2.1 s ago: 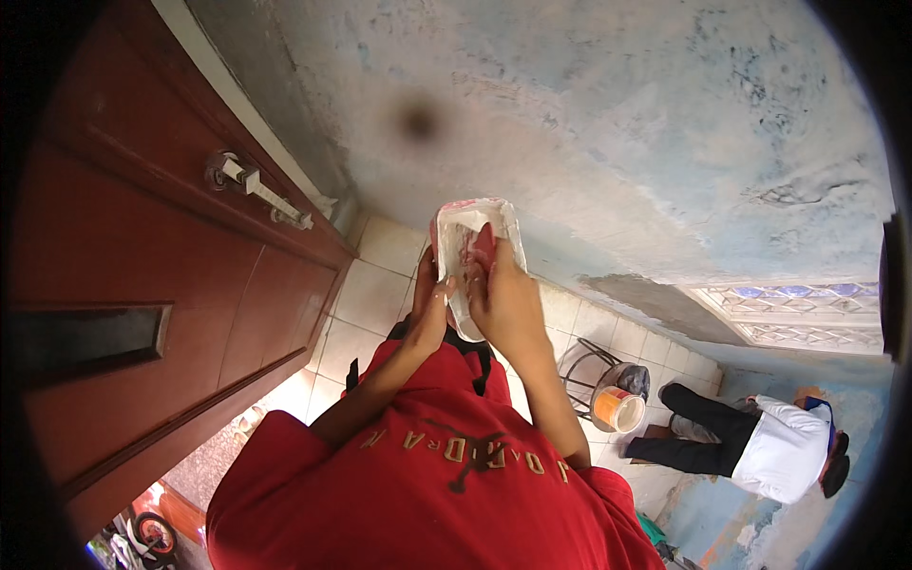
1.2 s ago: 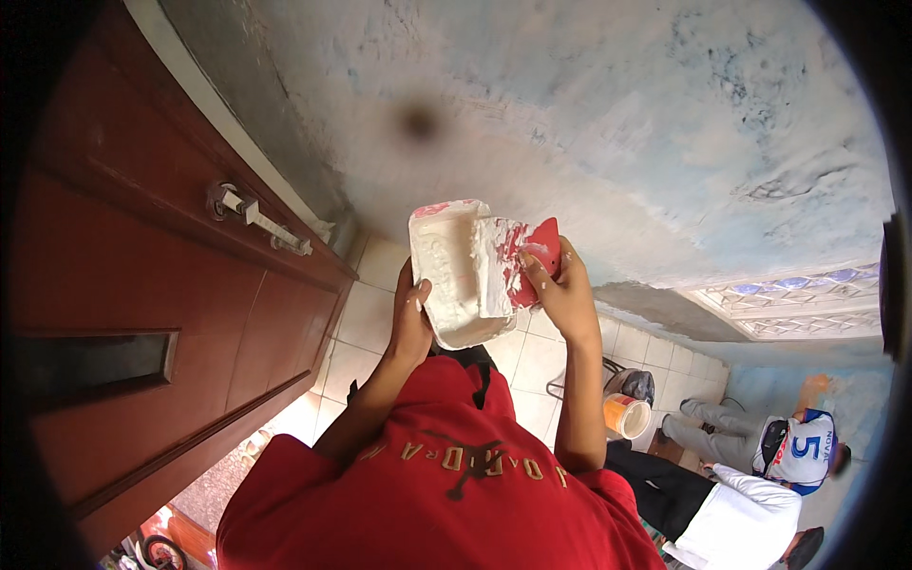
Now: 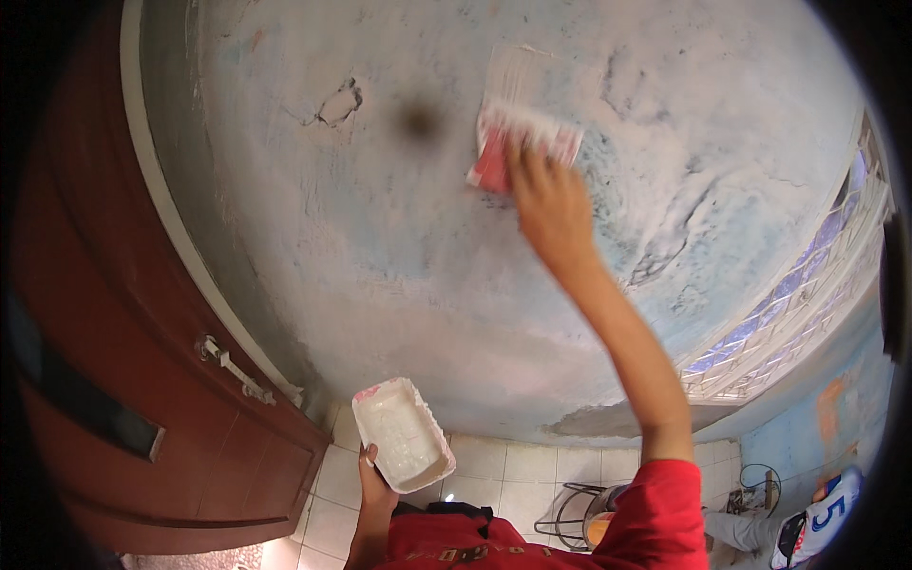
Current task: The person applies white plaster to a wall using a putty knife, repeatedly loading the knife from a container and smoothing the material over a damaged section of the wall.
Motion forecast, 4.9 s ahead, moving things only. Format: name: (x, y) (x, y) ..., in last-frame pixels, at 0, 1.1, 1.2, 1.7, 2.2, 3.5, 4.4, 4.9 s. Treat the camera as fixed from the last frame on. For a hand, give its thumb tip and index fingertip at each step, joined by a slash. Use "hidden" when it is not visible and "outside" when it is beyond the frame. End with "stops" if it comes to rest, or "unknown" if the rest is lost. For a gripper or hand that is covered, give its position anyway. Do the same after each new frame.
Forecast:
pink rectangular plaster container: (403, 435) (356, 434) (360, 433) (369, 432) (361, 431) stops
red plastic putty knife: (519, 148) (600, 86) (563, 178) (596, 56) (639, 80) (542, 125) (486, 249) (515, 306)
left hand: (372, 443)/(381, 422) (324, 442)/(342, 426) (325, 439)/(343, 422) (336, 436)/(356, 421) (327, 436)/(347, 422) (315, 437)/(332, 422) (320, 437)/(338, 422) (320, 435)/(342, 422)
right hand: (531, 182)/(518, 140) (612, 126)/(605, 81) (568, 213)/(564, 173) (626, 89)/(608, 64) (673, 116)/(659, 79) (558, 165)/(553, 128) (504, 272)/(502, 241) (524, 328)/(523, 299)

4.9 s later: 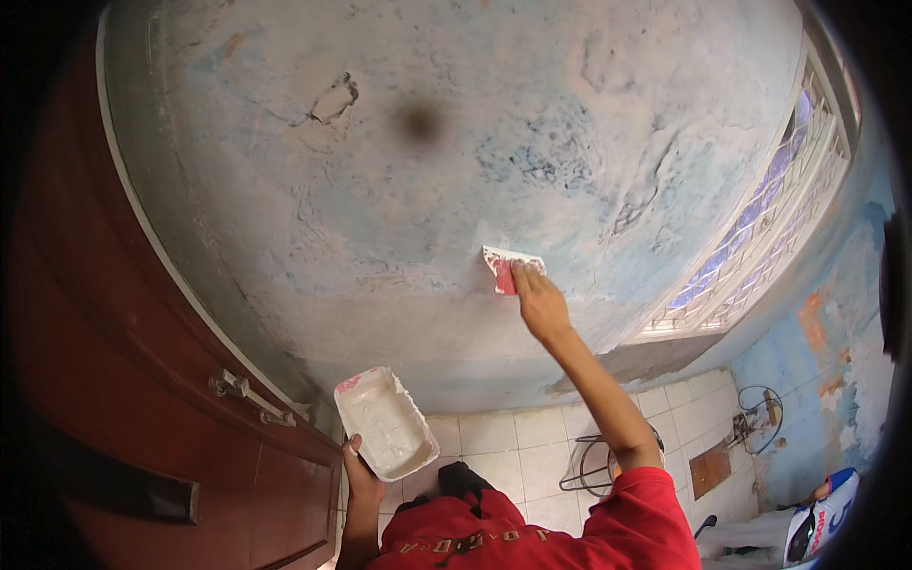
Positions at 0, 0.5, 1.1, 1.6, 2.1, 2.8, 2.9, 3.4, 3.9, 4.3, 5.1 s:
pink rectangular plaster container: (386, 423) (384, 425) (379, 427) (395, 412) (459, 418) (527, 441) (529, 441) (531, 440) (528, 451) (512, 457) (485, 450)
red plastic putty knife: (512, 269) (494, 239) (446, 238) (451, 365) (508, 395) (543, 409) (553, 385) (588, 375) (579, 394) (562, 408) (530, 446)
left hand: (353, 438)/(366, 420) (356, 443)/(366, 421) (352, 444)/(359, 425) (362, 422)/(370, 406) (427, 431)/(427, 414) (506, 457)/(491, 435) (509, 454)/(488, 432) (518, 447)/(486, 414) (524, 458)/(490, 418) (510, 447)/(473, 425) (482, 427)/(452, 419)
right hand: (523, 287)/(518, 261) (506, 258)/(499, 233) (457, 256)/(450, 237) (471, 362)/(461, 364) (504, 414)/(500, 399) (536, 418)/(531, 403) (558, 394)/(554, 382) (602, 367)/(591, 346) (593, 385)/(579, 369) (568, 393)/(554, 386) (534, 431)/(520, 427)

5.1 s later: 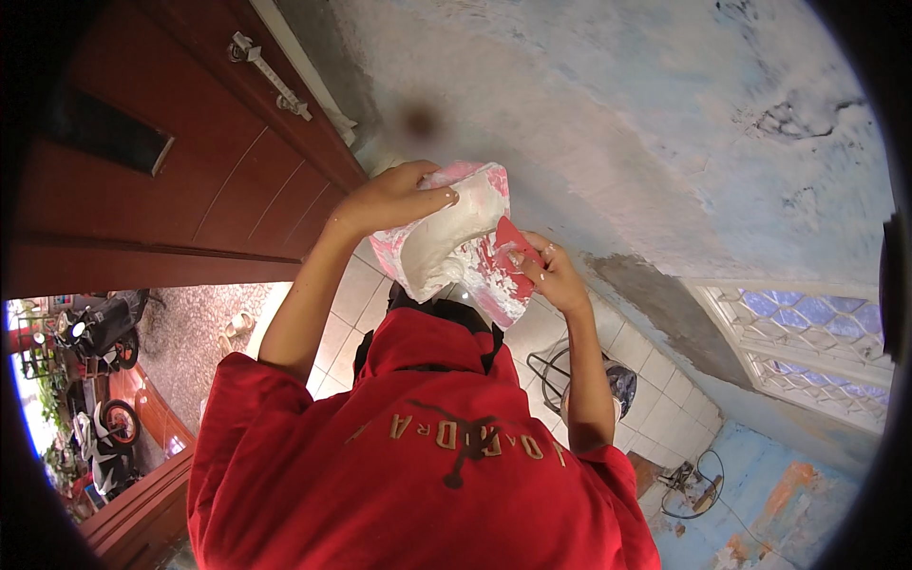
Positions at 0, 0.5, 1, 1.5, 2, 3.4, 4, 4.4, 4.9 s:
pink rectangular plaster container: (442, 231) (413, 173) (380, 115) (393, 97) (402, 111) (379, 123) (372, 124) (372, 120) (373, 115)
red plastic putty knife: (497, 271) (439, 237) (406, 169) outside hidden outside hidden hidden (552, 5)
left hand: (450, 197)/(438, 177) (420, 143)/(398, 126) (356, 89)/(363, 93) (362, 78)/(381, 81) (376, 92)/(397, 90) (346, 108)/(363, 109) (339, 110)/(356, 106) unknown
right hand: (513, 257)/(505, 243) (452, 221)/(448, 214) (418, 159)/(416, 144) outside unknown

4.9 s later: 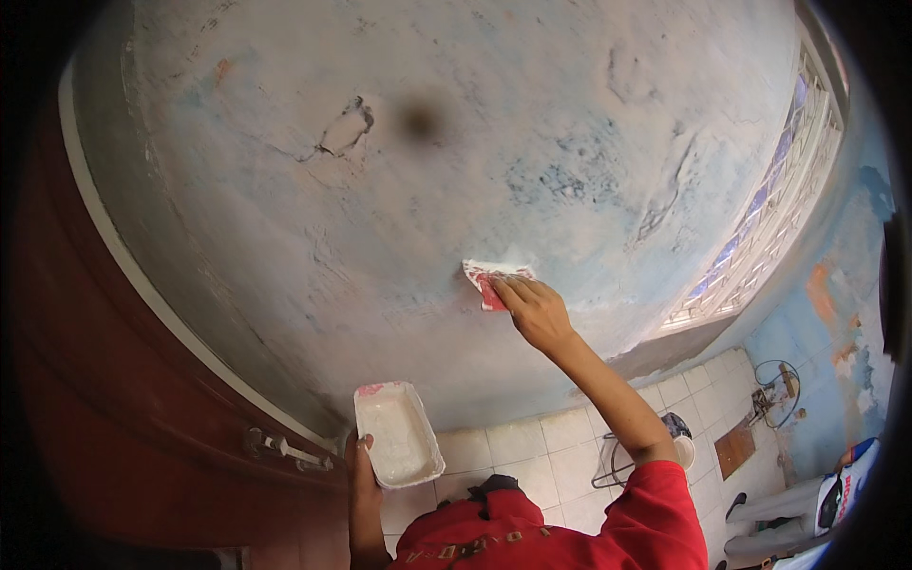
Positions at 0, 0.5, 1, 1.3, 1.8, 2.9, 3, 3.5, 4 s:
pink rectangular plaster container: (398, 435) (429, 444) (444, 477) (435, 495) (412, 510) (410, 502) (412, 500) (398, 498) (401, 499)
red plastic putty knife: (496, 282) (523, 261) (523, 229) (496, 340) (523, 264) (490, 247) (527, 82) (477, 319) (534, 220)
left hand: (367, 435)/(370, 426) (398, 443)/(400, 433) (414, 483)/(415, 474) (408, 500)/(411, 490) (381, 515)/(386, 504) (384, 506)/(387, 494) (384, 504)/(390, 494) (371, 503)/(377, 493) (369, 504)/(377, 494)
right hand: (511, 295)/(496, 278) (530, 290)/(523, 263) (530, 264)/(522, 230) (500, 361)/(493, 338) (535, 289)/(527, 269) (527, 259)/(509, 240) (562, 118)/(538, 88) (497, 321)/(483, 302) (554, 240)/(538, 217)

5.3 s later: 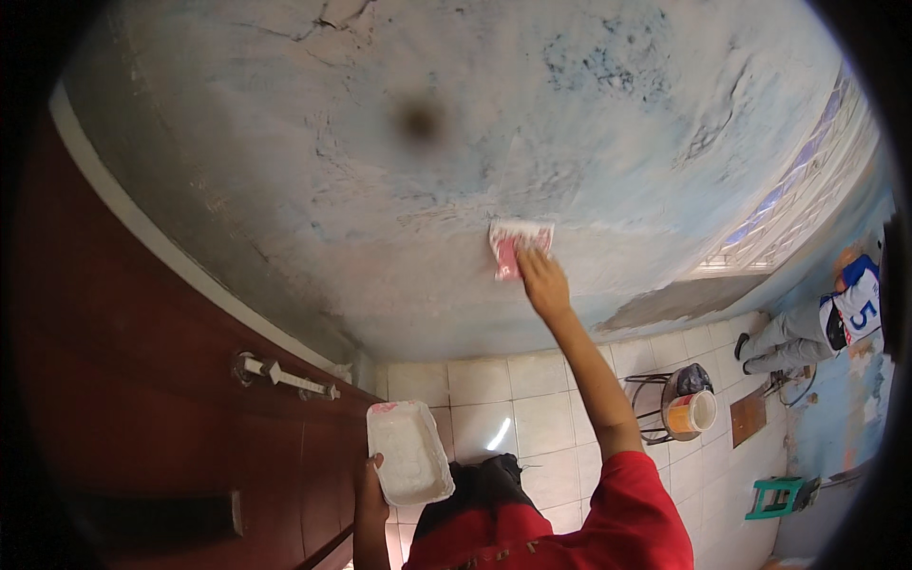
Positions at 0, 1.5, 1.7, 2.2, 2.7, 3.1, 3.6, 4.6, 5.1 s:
pink rectangular plaster container: (409, 452) (438, 460) (451, 465) (447, 471) (449, 478) (434, 482) (443, 476) (486, 450) (595, 434)
red plastic putty knife: (519, 247) (574, 206) (577, 203) (547, 193) (553, 173) (548, 224) (553, 247) (569, 388) (642, 401)
left hand: (377, 455)/(384, 446) (408, 464)/(420, 451) (422, 472)/(429, 455) (419, 477)/(424, 459) (418, 483)/(424, 467) (403, 490)/(413, 474) (412, 484)/(421, 467) (449, 469)/(445, 444) (572, 456)/(538, 431)
right hand: (526, 268)/(522, 243) (588, 230)/(582, 205) (591, 226)/(584, 204) (560, 217)/(555, 193) (560, 203)/(560, 173) (570, 244)/(564, 222) (568, 265)/(561, 242) (592, 397)/(582, 383) (636, 427)/(634, 405)

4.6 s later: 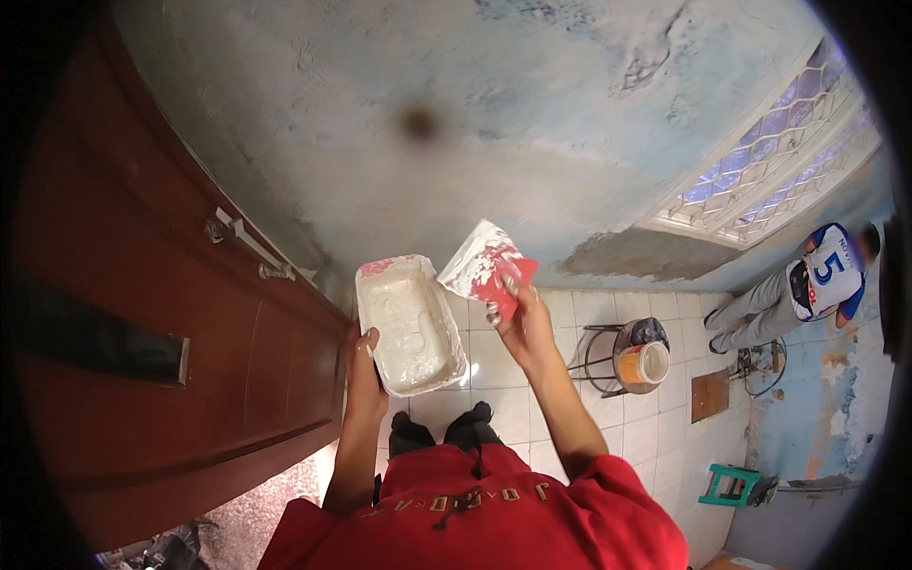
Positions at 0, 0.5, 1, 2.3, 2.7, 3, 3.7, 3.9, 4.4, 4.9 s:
pink rectangular plaster container: (410, 325) (508, 314) (525, 309) (492, 219) (485, 214) (479, 214) (454, 227) (457, 221) (490, 248) (497, 242)
red plastic putty knife: (489, 269) (563, 296) (554, 285) (557, 196) (539, 226) (521, 244) (495, 276) (510, 269) (695, 83) (646, 106)
left hand: (372, 333)/(376, 317) (477, 319)/(455, 303) (493, 312)/(482, 296) (485, 196)/(469, 180) (491, 184)/(470, 175) (488, 181)/(459, 174) (446, 199)/(428, 187) (437, 198)/(423, 194) (466, 232)/(452, 225) (471, 229)/(463, 224)
right hand: (510, 281)/(503, 268) (554, 320)/(554, 298) (551, 284)/(547, 266) (567, 184)/(559, 171) (551, 209)/(543, 207) (531, 231)/(524, 228) (499, 256)/(487, 256) (518, 251)/(502, 245) (698, 103)/(704, 88) (650, 128)/(647, 105)

